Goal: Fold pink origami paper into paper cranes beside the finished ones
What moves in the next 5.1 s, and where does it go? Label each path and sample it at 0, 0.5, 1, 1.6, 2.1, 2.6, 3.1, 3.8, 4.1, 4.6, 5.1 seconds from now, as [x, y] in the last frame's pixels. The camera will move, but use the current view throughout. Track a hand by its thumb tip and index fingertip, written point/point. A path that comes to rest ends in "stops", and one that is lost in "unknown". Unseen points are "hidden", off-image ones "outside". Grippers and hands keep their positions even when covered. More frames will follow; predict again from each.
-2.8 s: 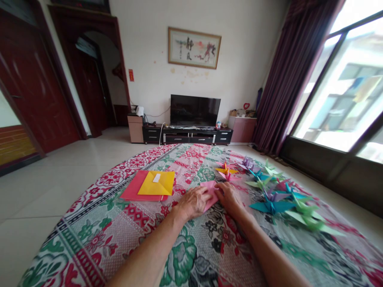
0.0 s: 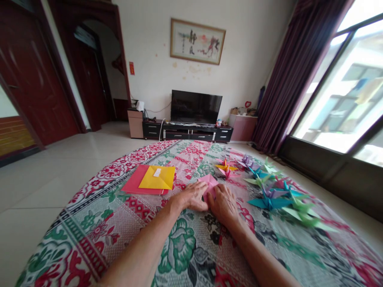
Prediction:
left hand: [206, 204]/[209, 186] [206, 207]/[210, 186] [206, 210]/[209, 187] [202, 204]/[210, 185] [203, 199]/[212, 194] unknown
right hand: [210, 192]/[213, 192] [210, 192]/[213, 192] [208, 192]/[212, 191] [206, 193]/[212, 190] [207, 197]/[212, 192] [212, 196]/[213, 191] [211, 196]/[213, 191] [211, 196]/[214, 189] [211, 198]/[214, 188] [215, 190]/[220, 182] [219, 182]/[224, 184]

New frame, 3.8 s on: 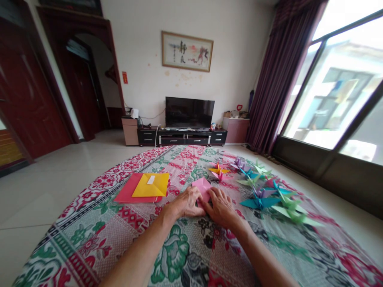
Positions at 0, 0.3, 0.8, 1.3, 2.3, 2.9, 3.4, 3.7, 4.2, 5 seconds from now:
pink origami paper: [203, 189] [203, 190] [203, 191] [203, 191] [200, 192] [197, 186] [197, 189] [196, 189] [195, 192] [193, 194]
left hand: [203, 211]/[202, 204] [203, 214]/[203, 200] [204, 215]/[205, 197] [204, 216]/[205, 199] [192, 192]/[195, 177] [193, 189]/[196, 190] [191, 194]/[196, 197] [186, 193]/[195, 183] [184, 188]/[192, 182] [182, 188]/[189, 186]
right hand: [203, 200]/[206, 193] [204, 202]/[207, 192] [208, 193]/[213, 185] [212, 186]/[217, 187] [207, 191]/[207, 185] [213, 188]/[206, 185] [207, 197]/[201, 198] [197, 200]/[198, 199] [206, 203]/[198, 202] [208, 201]/[197, 192]

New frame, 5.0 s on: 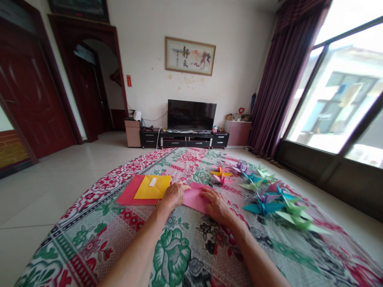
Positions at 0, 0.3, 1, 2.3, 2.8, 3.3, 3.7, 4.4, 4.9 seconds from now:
pink origami paper: [195, 197] [196, 196] [201, 192] [201, 194] [200, 192] [203, 196] stops
left hand: [184, 190]/[190, 189] [181, 194]/[193, 189] [194, 194]/[194, 193] [190, 190]/[191, 195] [191, 190]/[193, 188] [199, 193]/[202, 181] [194, 195]/[202, 193] [195, 189]/[198, 192] [196, 190]/[202, 180]
right hand: [210, 205]/[199, 195] [211, 201]/[202, 195] [210, 204]/[204, 194] [207, 205]/[199, 199] [208, 201]/[200, 197] [207, 201]/[205, 191] [211, 199]/[207, 189] [212, 196]/[210, 197] [201, 207]/[203, 198]

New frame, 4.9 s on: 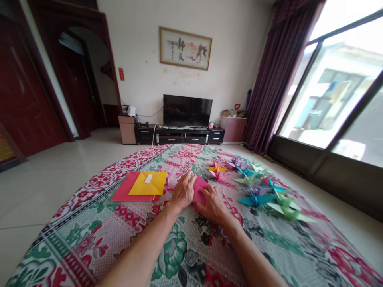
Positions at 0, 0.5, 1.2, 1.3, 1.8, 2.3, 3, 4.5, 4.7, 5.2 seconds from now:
left hand: [192, 185]/[198, 176] [197, 192]/[201, 192] [196, 193]/[198, 188] [196, 195]/[197, 187] [196, 196]/[196, 186] [197, 195]/[196, 186] [196, 193]/[196, 184] [195, 189]/[194, 181] stops
right hand: [196, 201]/[198, 193] [198, 205]/[200, 191] [201, 210]/[204, 192] [201, 210]/[204, 193] [201, 211]/[204, 193] [201, 209]/[202, 198] [199, 208]/[204, 191] [203, 204]/[203, 190] stops

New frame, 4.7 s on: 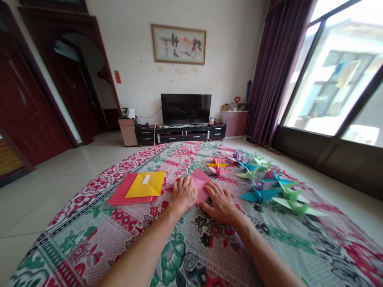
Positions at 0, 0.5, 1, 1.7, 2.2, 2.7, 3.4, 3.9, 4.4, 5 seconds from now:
left hand: [195, 188]/[193, 179] [195, 188]/[194, 178] [196, 188]/[194, 179] [196, 188]/[194, 180] [197, 188]/[193, 181] [194, 178]/[188, 169] [197, 186]/[197, 189] [199, 190]/[198, 190] [197, 189]/[201, 190] [191, 192]/[196, 194]
right hand: [202, 203]/[202, 188] [202, 203]/[202, 188] [206, 202]/[200, 195] [206, 210]/[196, 209] [206, 210]/[195, 211] [205, 208]/[196, 210] [206, 206]/[198, 208] [219, 188]/[216, 185] [219, 193]/[210, 190] [214, 195]/[210, 195]

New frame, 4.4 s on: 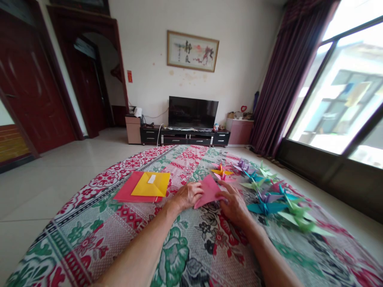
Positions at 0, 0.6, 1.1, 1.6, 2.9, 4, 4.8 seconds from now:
left hand: [202, 195]/[206, 196] [196, 197]/[201, 200] [201, 199]/[195, 204] [202, 200]/[203, 199] unknown
right hand: [224, 201]/[215, 197] [220, 202]/[215, 202] [217, 196]/[219, 202] [217, 194]/[219, 201] [220, 196]/[220, 200] [216, 195]/[211, 191] [217, 195]/[211, 191]

